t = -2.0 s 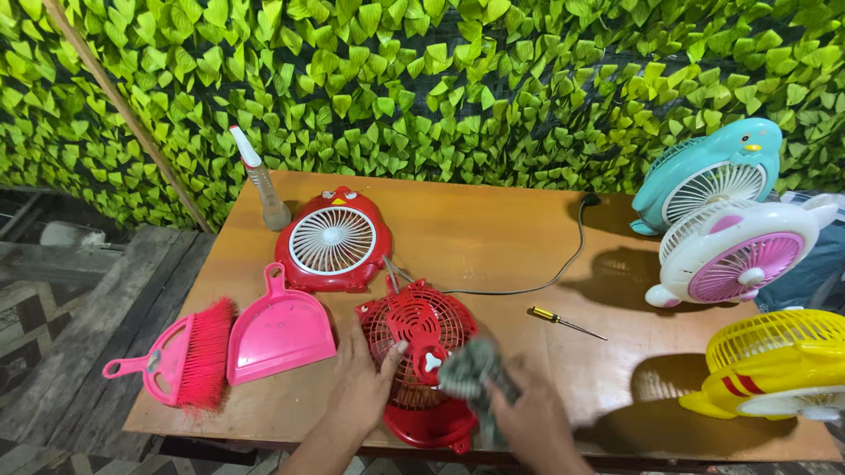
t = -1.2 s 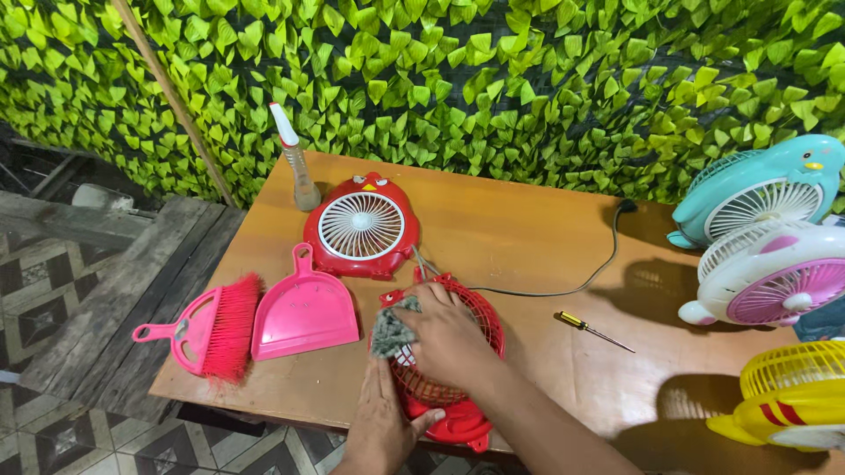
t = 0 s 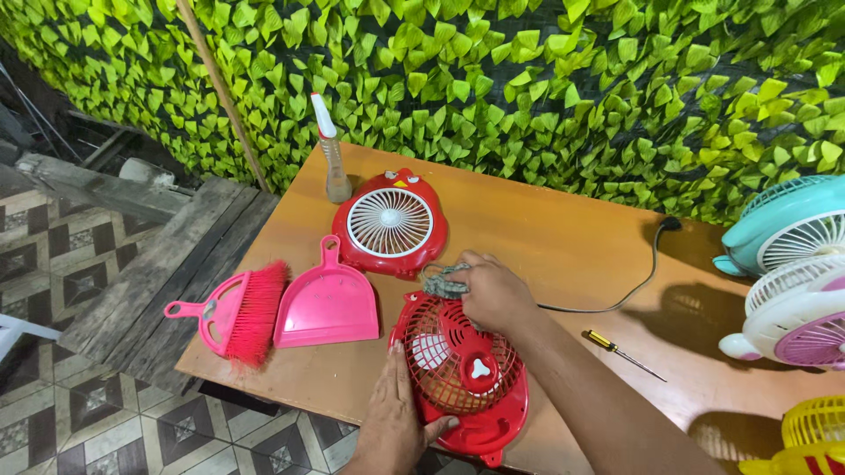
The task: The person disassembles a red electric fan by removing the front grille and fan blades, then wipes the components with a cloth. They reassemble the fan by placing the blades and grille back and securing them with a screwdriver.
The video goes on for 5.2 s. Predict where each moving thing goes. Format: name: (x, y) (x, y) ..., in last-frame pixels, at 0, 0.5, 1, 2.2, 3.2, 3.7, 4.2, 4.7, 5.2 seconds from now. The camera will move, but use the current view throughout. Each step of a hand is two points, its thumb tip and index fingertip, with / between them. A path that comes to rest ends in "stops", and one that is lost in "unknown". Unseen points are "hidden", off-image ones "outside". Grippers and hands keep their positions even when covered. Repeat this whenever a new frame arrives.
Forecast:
gray-green cloth: (445, 281) (522, 297) (590, 384) (621, 408) stops
red fan body with white blades: (461, 367) (464, 366) (454, 367) (453, 374) (511, 354) (484, 376) (488, 360) (479, 360) (484, 366)
left hand: (454, 424)/(396, 347) (458, 426)/(396, 347) (449, 430)/(388, 347) (440, 409)/(400, 339) (462, 411)/(463, 379) (424, 391)/(434, 389) (405, 311)/(442, 337) (435, 342)/(410, 332) (429, 346)/(400, 343)
right hand: (470, 296)/(446, 279) (523, 309)/(516, 301) (597, 389)/(604, 380) (488, 451)/(501, 460) (537, 409)/(559, 395) (407, 443)/(430, 405) (390, 438)/(430, 374) (456, 341)/(502, 343) (473, 348)/(494, 354)

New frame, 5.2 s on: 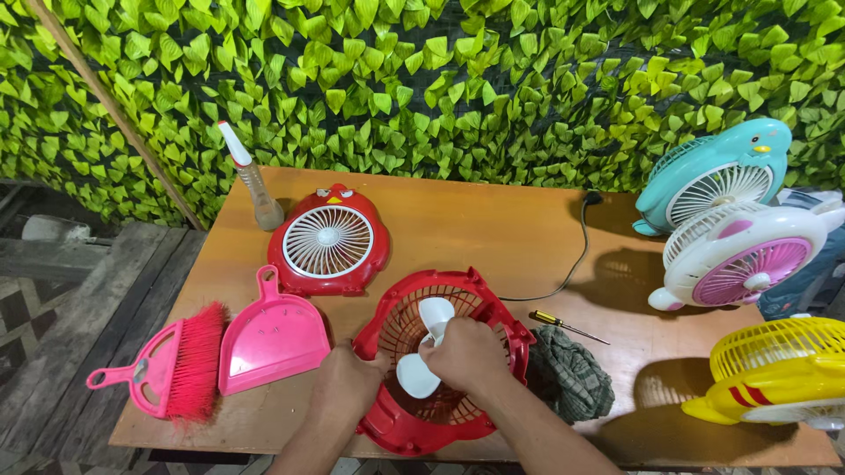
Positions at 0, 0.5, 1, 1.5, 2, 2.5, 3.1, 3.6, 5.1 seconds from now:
left hand: (383, 353)/(355, 356) (380, 352)/(356, 356) (383, 356)/(358, 364) (410, 362)/(407, 319) (431, 377)/(417, 359) (425, 370)/(415, 357) (435, 376)/(431, 348) (495, 364)/(442, 342) (434, 344)/(449, 349)
right hand: (426, 345)/(448, 347) (429, 349)/(452, 348) (424, 334)/(447, 356) (430, 334)/(439, 348) (428, 330)/(433, 347) (429, 331)/(431, 347) (479, 340)/(473, 339) (501, 348)/(491, 356) (499, 344)/(468, 341)

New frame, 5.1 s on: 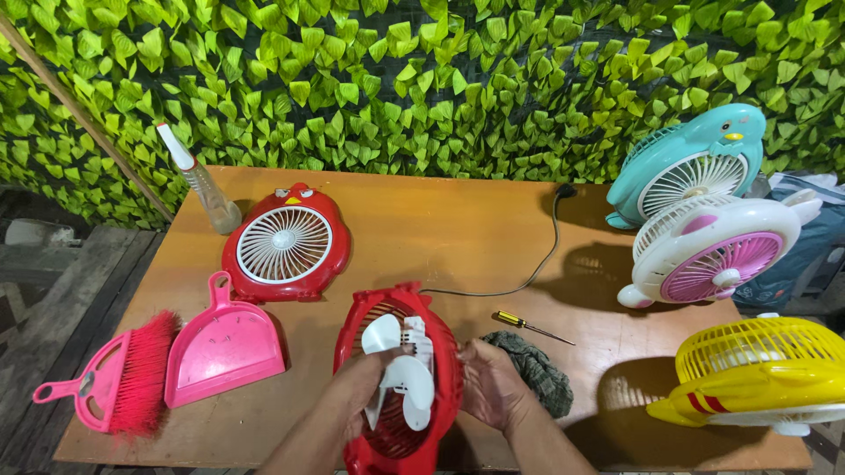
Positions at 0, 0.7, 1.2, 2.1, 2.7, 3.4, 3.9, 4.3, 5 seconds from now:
red fan body with white blades: (399, 376) (392, 372) (384, 373) (394, 370) (388, 374) (387, 373) (389, 374) (391, 366) (389, 341)
left hand: (399, 353)/(416, 358) (403, 352)/(392, 368) (399, 352)/(389, 365) (424, 351)/(397, 363) (412, 350)/(396, 361) (404, 359)/(398, 362) (410, 367)/(400, 372) (412, 352)/(398, 351) (314, 372)/(277, 345)
right hand: (465, 353)/(434, 350) (452, 344)/(450, 327) (448, 340)/(448, 331) (429, 342)/(456, 304) (419, 352)/(455, 317) (422, 346)/(438, 325) (426, 353)/(451, 328) (434, 341)/(447, 331) (445, 352)/(457, 344)

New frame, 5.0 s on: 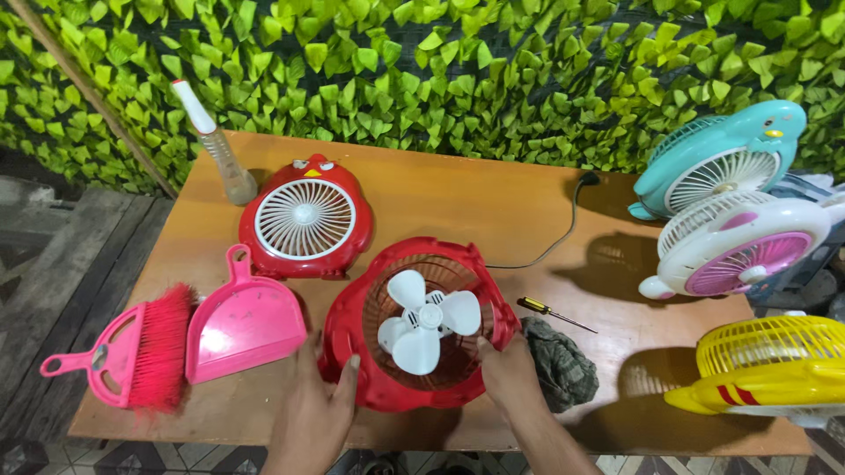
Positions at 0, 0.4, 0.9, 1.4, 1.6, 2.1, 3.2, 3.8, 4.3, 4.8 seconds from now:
red bird-face front grille: (305, 219) (305, 219) (305, 219) (305, 219) (305, 219) (305, 219) (347, 234) (399, 142) (455, 295) (442, 310)
left hand: (357, 353)/(316, 325) (346, 335)/(324, 313) (350, 331)/(324, 315) (337, 333)/(324, 319) (309, 368)/(324, 369) (322, 380)/(366, 379) (336, 377)/(365, 395) (332, 375)/(361, 390) (310, 347)/(314, 335) (319, 332)/(321, 322)
right hand: (479, 335)/(488, 327) (456, 339)/(476, 293) (455, 310)/(466, 274) (469, 292)/(470, 274) (460, 272)/(463, 263) (373, 216)/(393, 224) (379, 219)/(399, 220) (447, 113)/(439, 109) (449, 225)/(420, 223) (449, 232)/(438, 218)

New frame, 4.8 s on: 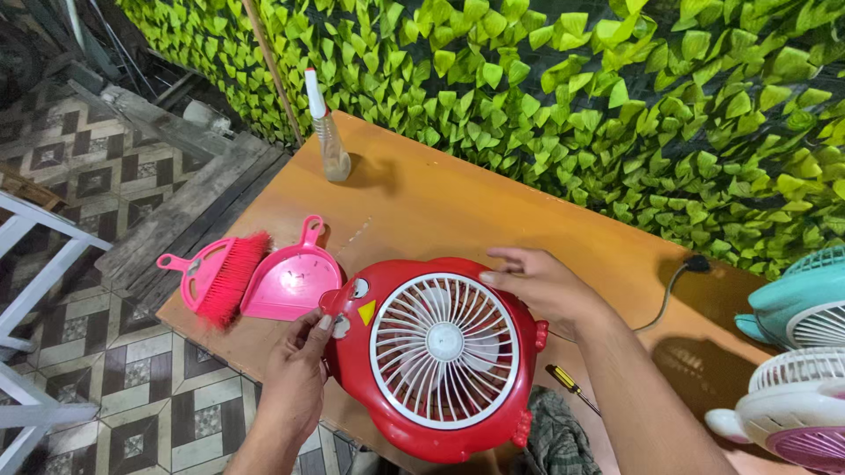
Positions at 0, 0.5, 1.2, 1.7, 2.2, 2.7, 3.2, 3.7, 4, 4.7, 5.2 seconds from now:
red fan body with white blades: (440, 363) (451, 360) (443, 361) (446, 361) (444, 359) (443, 360) (438, 359) (439, 361) (439, 359) (449, 345) (446, 340)
red bird-face front grille: (442, 352) (457, 347) (448, 352) (452, 351) (450, 348) (448, 350) (441, 348) (443, 352) (444, 350) (454, 332) (452, 325)
left hand: (323, 320)/(332, 310) (347, 344)/(348, 339) (355, 347)/(340, 328) (353, 339)/(346, 329) (348, 345)/(345, 330) (347, 347)/(355, 340) (355, 349)/(358, 335) (360, 350)/(352, 327) (362, 349)/(347, 328) (378, 342)/(347, 315) (376, 335)/(341, 314)
right hand: (486, 275)/(486, 254) (542, 330)/(531, 318) (515, 341)/(523, 331) (522, 342)/(531, 336) (520, 339)/(529, 339) (516, 338)/(513, 344) (510, 337)/(517, 351) (475, 369)/(513, 295) (449, 450)/(458, 328) (530, 340)/(531, 325) (524, 330)/(526, 313)

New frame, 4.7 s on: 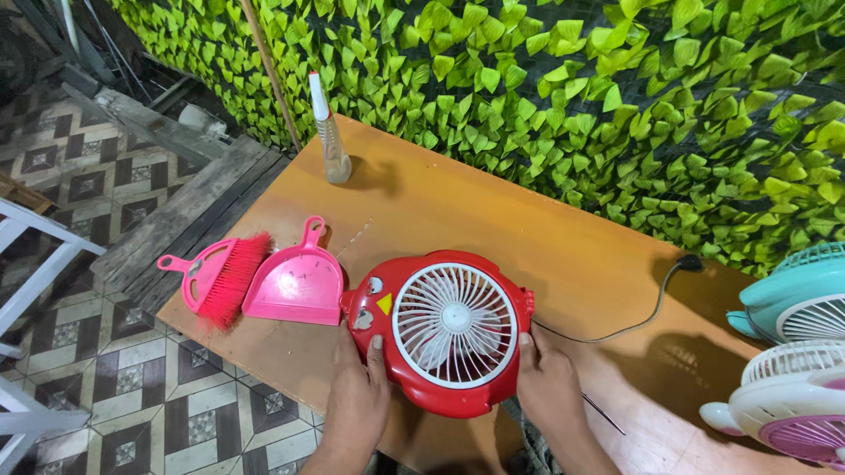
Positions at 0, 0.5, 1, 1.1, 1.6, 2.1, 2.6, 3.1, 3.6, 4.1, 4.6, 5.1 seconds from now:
red bird-face front grille: (452, 327) (450, 320) (451, 315) (450, 314) (446, 318) (449, 323) (445, 333) (444, 323) (445, 319) (440, 321) (440, 325) (437, 340)
left hand: (376, 339)/(345, 314) (375, 332)/(339, 314) (376, 331)/(340, 312) (378, 331)/(340, 313) (369, 328)/(360, 312) (356, 347)/(343, 317) (352, 351)/(351, 322) (330, 336)/(355, 335) (337, 317)/(342, 287) (331, 310)/(346, 312) (333, 311)/(350, 317) (334, 318)/(350, 326)
right hand: (525, 335)/(525, 321) (519, 325)/(520, 309) (517, 320)/(527, 305) (515, 319)/(525, 304) (512, 324)/(518, 313) (512, 337)/(520, 318) (510, 341)/(516, 332) (508, 329)/(526, 317) (510, 328)/(519, 305) (502, 325)/(507, 317) (507, 319)/(504, 320) (503, 341)/(491, 327)

